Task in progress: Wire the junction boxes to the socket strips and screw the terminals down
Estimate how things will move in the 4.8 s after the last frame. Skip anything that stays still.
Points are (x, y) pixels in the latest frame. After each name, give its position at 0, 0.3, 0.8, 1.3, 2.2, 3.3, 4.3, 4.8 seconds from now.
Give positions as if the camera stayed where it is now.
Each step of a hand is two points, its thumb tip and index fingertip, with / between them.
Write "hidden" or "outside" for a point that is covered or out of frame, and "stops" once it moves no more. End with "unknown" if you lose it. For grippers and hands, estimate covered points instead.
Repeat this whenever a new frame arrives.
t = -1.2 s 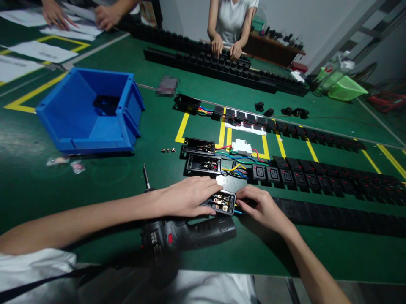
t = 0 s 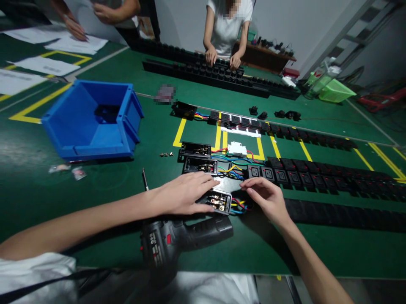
black cordless drill: (173, 237) (173, 237) (173, 237) (167, 241) (294, 228) (294, 224) stops
small brass screw: (166, 155) hidden hidden hidden (205, 179) (224, 181) stops
left hand: (214, 210)/(220, 186) (183, 159)/(185, 154) (174, 156)/(174, 156) (177, 151)/(178, 153) (200, 183)/(209, 180) (224, 186)/(230, 182) (225, 187)/(229, 184) (221, 187)/(226, 187)
right hand: (248, 190)/(247, 188) (256, 187)/(254, 185) (243, 206)/(239, 201) (178, 239)/(162, 219) (297, 244)/(271, 246) (299, 237)/(276, 240) stops

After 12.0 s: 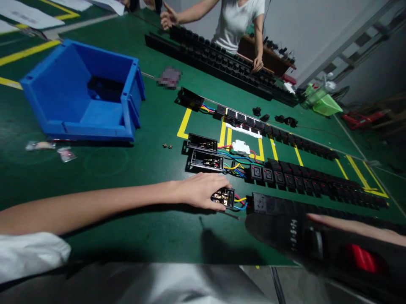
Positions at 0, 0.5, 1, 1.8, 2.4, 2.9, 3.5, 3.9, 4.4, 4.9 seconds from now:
black cordless drill: hidden (226, 269) (185, 241) (176, 232) (182, 229) stops
left hand: (224, 210)/(230, 189) (227, 210)/(231, 190) (227, 209)/(233, 189) (222, 205)/(225, 188) (224, 207)/(222, 189) (224, 206)/(224, 188) (224, 205)/(222, 189) (226, 201)/(225, 187) (180, 152)/(175, 145) (183, 151)/(181, 146)

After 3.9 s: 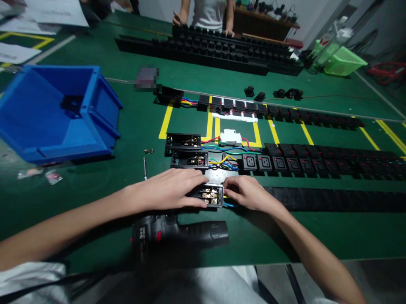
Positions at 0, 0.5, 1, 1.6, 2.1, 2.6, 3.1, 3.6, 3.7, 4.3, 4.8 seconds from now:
small brass screw: (152, 151) (152, 151) (153, 151) (154, 152) (195, 182) hidden hidden hidden hidden hidden hidden
left hand: (206, 202)/(208, 185) (156, 155)/(154, 148) (161, 153)/(161, 148) (157, 154)/(157, 152) (194, 185)/(199, 184) (215, 199)/(216, 197) (214, 198)/(216, 197) (220, 199)/(216, 197) (221, 198)/(218, 197) (215, 193)/(218, 186) (214, 197)/(214, 199)

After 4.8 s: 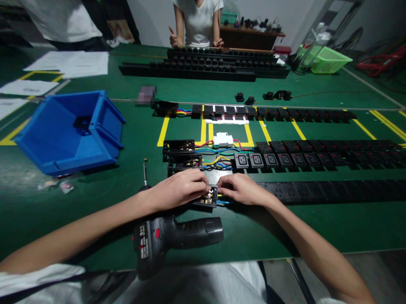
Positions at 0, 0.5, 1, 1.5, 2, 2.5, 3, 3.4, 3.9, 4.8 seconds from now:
left hand: (206, 192)/(207, 195) (206, 194)/(208, 194) (209, 193)/(207, 194) (210, 190)/(211, 191) (209, 187)/(217, 187) (213, 188)/(218, 189) (214, 189)/(218, 191) (210, 193)/(210, 194) (205, 209)/(212, 193) (205, 205)/(208, 193)

